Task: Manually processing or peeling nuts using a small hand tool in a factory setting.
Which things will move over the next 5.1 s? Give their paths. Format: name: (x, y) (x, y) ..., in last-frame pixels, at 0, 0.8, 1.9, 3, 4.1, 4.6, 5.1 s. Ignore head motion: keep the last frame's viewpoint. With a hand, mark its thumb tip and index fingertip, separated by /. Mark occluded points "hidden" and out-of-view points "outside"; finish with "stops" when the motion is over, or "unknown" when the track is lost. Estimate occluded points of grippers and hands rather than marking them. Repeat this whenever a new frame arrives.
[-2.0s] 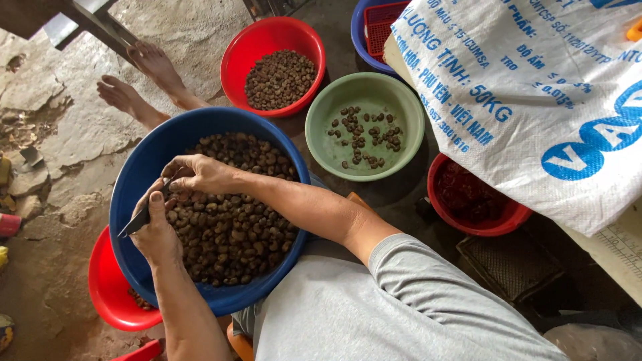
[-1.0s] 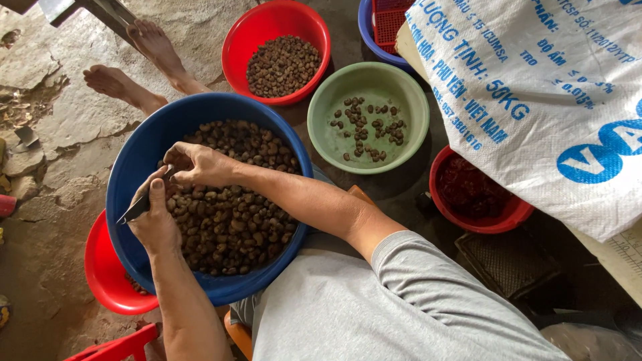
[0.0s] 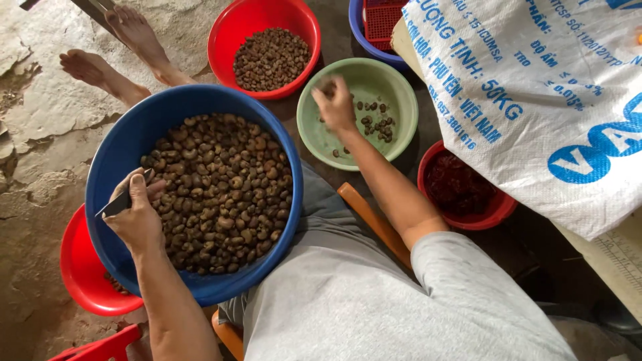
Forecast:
small black peeling knife: (119, 202) (121, 221) (119, 201) (128, 195) (136, 192) (135, 193) (141, 191)
left hand: (137, 177)/(139, 172) (139, 197)/(137, 189) (135, 175)/(139, 171) (147, 168)/(147, 164) (150, 168)/(154, 163) (146, 170)/(153, 166) (158, 168)/(163, 166)
right hand: (314, 92)/(319, 82) (156, 138)/(137, 120) (177, 198)/(177, 187) (168, 170)/(158, 163) (169, 166)/(164, 157) (176, 166)/(169, 157) (183, 168)/(169, 159)

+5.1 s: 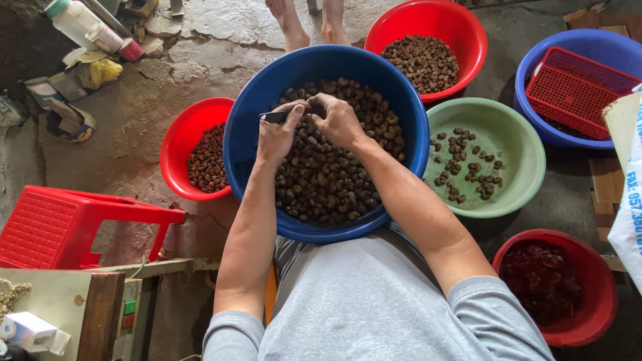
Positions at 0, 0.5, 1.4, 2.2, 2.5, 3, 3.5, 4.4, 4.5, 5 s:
small black peeling knife: (277, 116) (271, 112) (270, 112) (270, 111) (270, 111) (258, 111) (260, 106) (286, 111) (283, 110) (270, 108)
brown cashew nut: (309, 109) (305, 105) (304, 103) (306, 101) (332, 81) (457, 86) hidden hidden hidden hidden
left hand: (302, 106)/(305, 106) (294, 101)/(298, 98) (294, 99)/(298, 97) (296, 99)/(299, 96) (293, 98)/(296, 97) (278, 100)/(282, 94) (279, 96)/(279, 88) (297, 99)/(298, 92) (296, 99)/(300, 93) (292, 93)/(299, 90)
right hand: (312, 116)/(306, 102) (309, 116)/(307, 101) (306, 105)/(308, 97) (309, 107)/(308, 97) (323, 85)/(323, 78) (452, 84)/(455, 78) (467, 92)/(477, 82) (335, 113)/(332, 99) (320, 113)/(324, 97) (307, 97)/(304, 86)

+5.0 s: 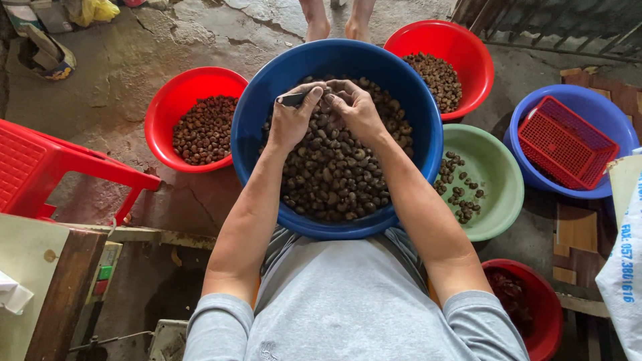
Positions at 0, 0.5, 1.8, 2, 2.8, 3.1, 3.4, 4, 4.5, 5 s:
right hand: (329, 96)/(327, 84) (327, 96)/(324, 84) (328, 96)/(325, 87) (330, 95)/(327, 85) (329, 99)/(325, 89) (328, 106)/(323, 93) (327, 104)/(324, 91) (331, 99)/(326, 88) (329, 107)/(325, 90) (324, 109)/(322, 92)

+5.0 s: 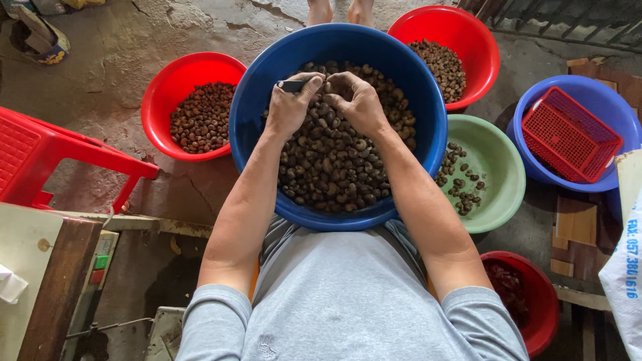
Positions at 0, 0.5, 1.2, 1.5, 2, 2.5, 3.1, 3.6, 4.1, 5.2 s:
brown cashew nut: (328, 87) (331, 89) (331, 91) (330, 90) (345, 76) (476, 110) hidden hidden hidden hidden
left hand: (319, 79)/(321, 78) (324, 84)/(325, 83) (323, 86)/(325, 80) (322, 84)/(323, 81) (311, 74)/(316, 73) (313, 81)/(316, 78) (315, 83)/(317, 79) (305, 80)/(304, 70) (313, 80)/(313, 72) (315, 73)/(318, 70)
right hand: (328, 97)/(326, 80) (331, 96)/(328, 81) (330, 102)/(331, 85) (331, 96)/(329, 84) (339, 79)/(341, 71) (473, 103)/(472, 105) (485, 75)/(489, 63) (331, 115)/(328, 97) (324, 120)/(320, 109) (326, 79)/(325, 78)

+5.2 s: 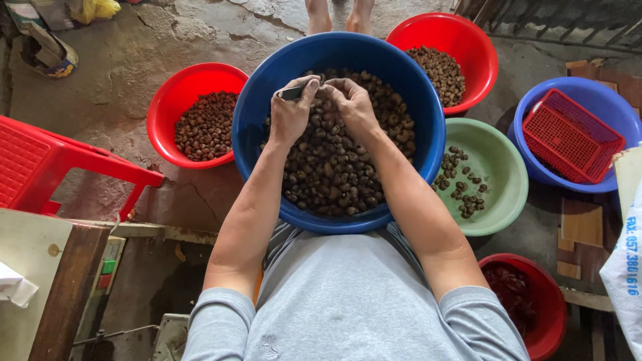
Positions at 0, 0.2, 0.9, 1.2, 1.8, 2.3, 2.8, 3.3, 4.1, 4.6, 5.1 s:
small black peeling knife: (293, 93) (291, 93) (290, 92) (288, 92) (295, 90) (304, 81) (304, 85) (300, 88) stops
brown cashew nut: (322, 86) (324, 85) (322, 90) (321, 91) (330, 91) (338, 81) (339, 83) (335, 80) (334, 84) (331, 87) (332, 89)
left hand: (315, 80)/(318, 77) (315, 80)/(320, 77) (316, 83)/(317, 80) (316, 84)/(317, 80) (320, 84)/(323, 81) (329, 74)/(333, 68) (329, 80)/(333, 74) (328, 83)/(331, 74) (326, 82)/(330, 75) (324, 84)/(326, 76) (327, 88)/(329, 80)
right hand: (327, 85)/(326, 84) (329, 82)/(329, 84) (320, 95)/(323, 85) (320, 98)/(322, 85) (329, 105)/(330, 88) (341, 89)/(342, 78) (341, 92)/(338, 85) (338, 84)/(333, 74) (328, 91)/(337, 78) (328, 93)/(333, 81) (326, 97)/(338, 85)

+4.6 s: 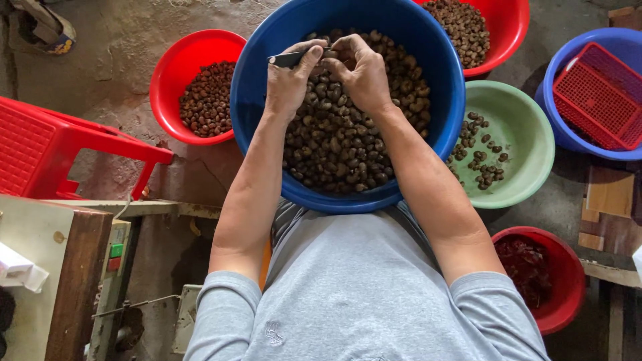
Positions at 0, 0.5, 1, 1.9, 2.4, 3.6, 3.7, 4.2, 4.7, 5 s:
small black peeling knife: (288, 59) (291, 61) (286, 60) (289, 60) (290, 60) (290, 59) (290, 61) (278, 63) (279, 69) (281, 61)
brown cashew nut: (329, 54) (331, 57) (327, 57) (330, 57) (332, 56) (329, 57) (329, 58) (402, 28) (460, 149) hidden
left hand: (321, 51)/(323, 42) (325, 55)/(327, 47) (316, 53)/(321, 44) (322, 54)/(326, 48) (324, 54)/(327, 48) (322, 50)/(325, 48) (321, 52)/(325, 49) (303, 50)/(307, 44) (304, 66)/(310, 66) (312, 54)/(312, 49)
right hand: (326, 62)/(332, 47) (325, 66)/(337, 52) (325, 69)/(337, 60) (324, 70)/(333, 52) (325, 63)/(333, 50) (330, 70)/(335, 54) (330, 71)/(332, 53) (388, 32)/(393, 13) (451, 144)/(450, 151) (504, 103)/(496, 111)

